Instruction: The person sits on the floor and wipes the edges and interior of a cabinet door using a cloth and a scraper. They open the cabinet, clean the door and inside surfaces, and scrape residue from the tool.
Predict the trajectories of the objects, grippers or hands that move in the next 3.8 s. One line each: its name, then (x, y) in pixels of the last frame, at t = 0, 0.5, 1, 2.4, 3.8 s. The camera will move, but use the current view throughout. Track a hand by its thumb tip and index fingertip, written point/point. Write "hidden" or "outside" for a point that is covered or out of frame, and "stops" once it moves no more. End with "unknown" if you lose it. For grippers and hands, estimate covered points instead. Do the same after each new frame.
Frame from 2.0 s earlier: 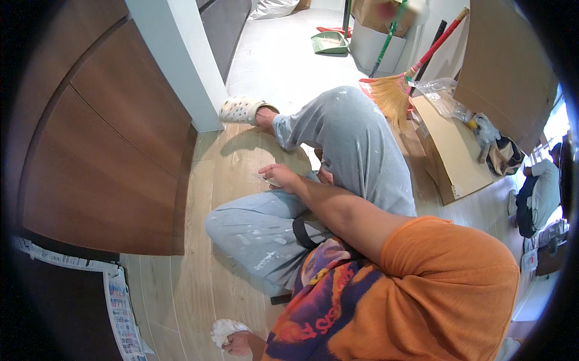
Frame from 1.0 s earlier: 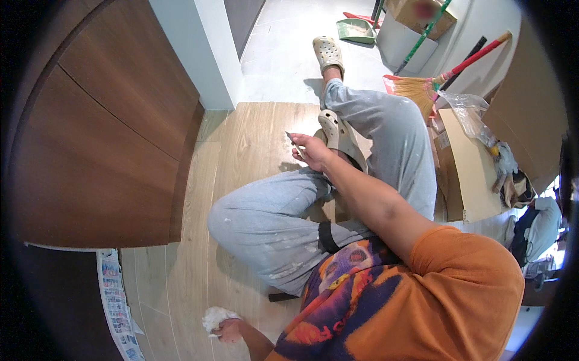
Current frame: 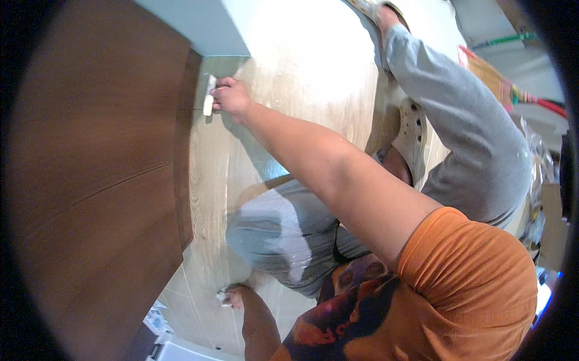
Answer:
white cloth: (223, 297) (204, 249) stops
metal scraper blade: (209, 95) (202, 77) (200, 75) (201, 74) (203, 70)
left hand: (226, 291)/(221, 301) (207, 245)/(200, 253) stops
right hand: (211, 92)/(213, 85) (204, 75)/(207, 67) (207, 70)/(207, 63) stops

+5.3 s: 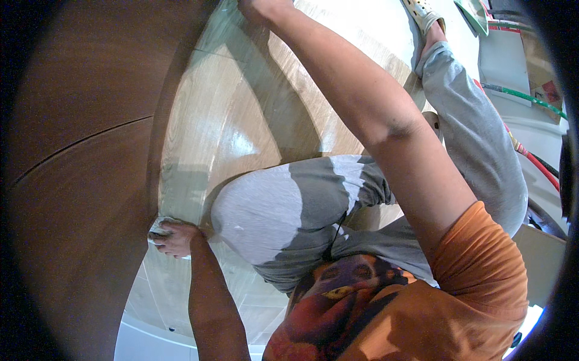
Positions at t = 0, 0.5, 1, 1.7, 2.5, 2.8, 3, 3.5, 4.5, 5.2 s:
metal scraper blade: hidden hidden hidden hidden hidden outside outside (209, 8) stops
right hand: (252, 11)/(252, 4) outside outside outside outside (249, 5)/(248, 1) (232, 5)/(230, 5) (215, 14)/(223, 5) (211, 7)/outside (209, 11)/(220, 4)

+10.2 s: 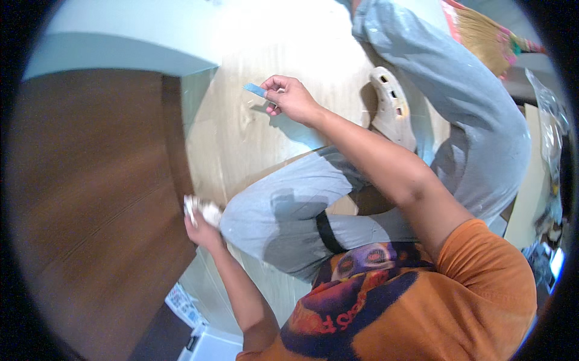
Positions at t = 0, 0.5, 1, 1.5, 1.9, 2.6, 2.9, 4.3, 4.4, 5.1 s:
white cloth: (203, 210) (217, 159) (159, 118) (165, 112) (166, 115) (172, 105) (176, 114) (223, 114) (214, 107) (183, 114)
metal scraper blade: (260, 92) (218, 115) (270, 91) (270, 93) (269, 94) (268, 93) (266, 94) (222, 273) stops
left hand: (196, 208)/(195, 207) (193, 137)/(205, 127) (183, 99)/(181, 85) (187, 100)/(179, 87) (183, 99)/(171, 86) (183, 102)/(168, 86) (190, 103)/(179, 88) (226, 266)/(229, 270) (225, 267)/(229, 271) (224, 272)/(229, 275)
right hand: (263, 98)/(259, 96) (238, 123)/(215, 122) (284, 96)/(269, 89) (284, 97)/(270, 92) (286, 98)/(270, 92) (284, 97)/(269, 92) (284, 98)/(269, 92) (224, 126)/(225, 110) (216, 112)/(216, 100) (179, 92)/(178, 81)

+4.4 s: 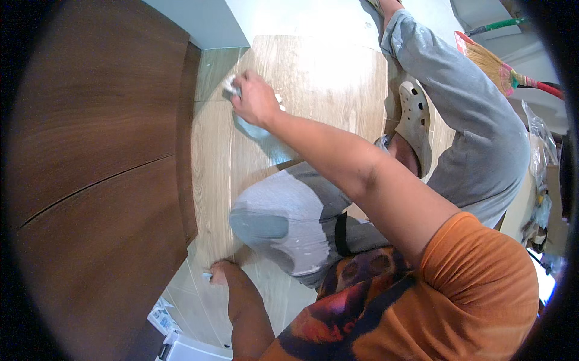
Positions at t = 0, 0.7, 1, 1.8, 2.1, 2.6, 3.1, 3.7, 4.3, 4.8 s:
white cloth: (234, 89) (195, 92) (189, 91) (199, 92) (198, 92) (200, 92) (196, 91) (199, 93) (208, 93) (208, 94)
right hand: (236, 95)/(237, 82) (197, 66)/(197, 54) (194, 63)/(194, 53) (199, 58)/(199, 50) (199, 54)/(196, 48) (199, 57)/(197, 51) (200, 54)/(198, 52) (200, 56)/(200, 48) (201, 57)/(197, 54) (203, 61)/(204, 59)

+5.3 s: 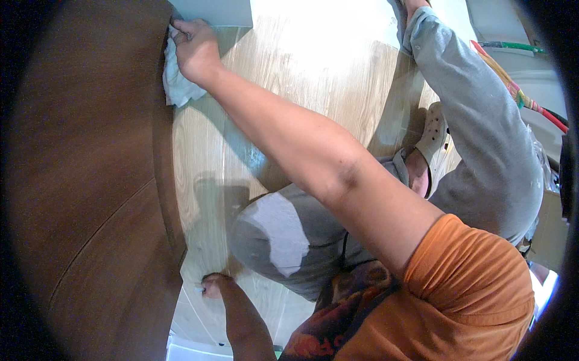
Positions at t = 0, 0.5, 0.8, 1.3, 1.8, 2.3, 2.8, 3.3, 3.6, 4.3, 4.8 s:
white cloth: (177, 82) (180, 79) (190, 87) (194, 87) (190, 97) (191, 98) (186, 85) (178, 74) (189, 83) (190, 86) (193, 86)
right hand: (180, 37)/(178, 28) (182, 31)/(182, 30) (180, 45)/(181, 44) (179, 49)/(182, 46) (179, 57)/(182, 52) (182, 52)/(184, 50) (184, 41)/(182, 38) (180, 28)/(176, 24) (188, 37)/(185, 36) (190, 41)/(187, 35) (191, 42)/(188, 38)

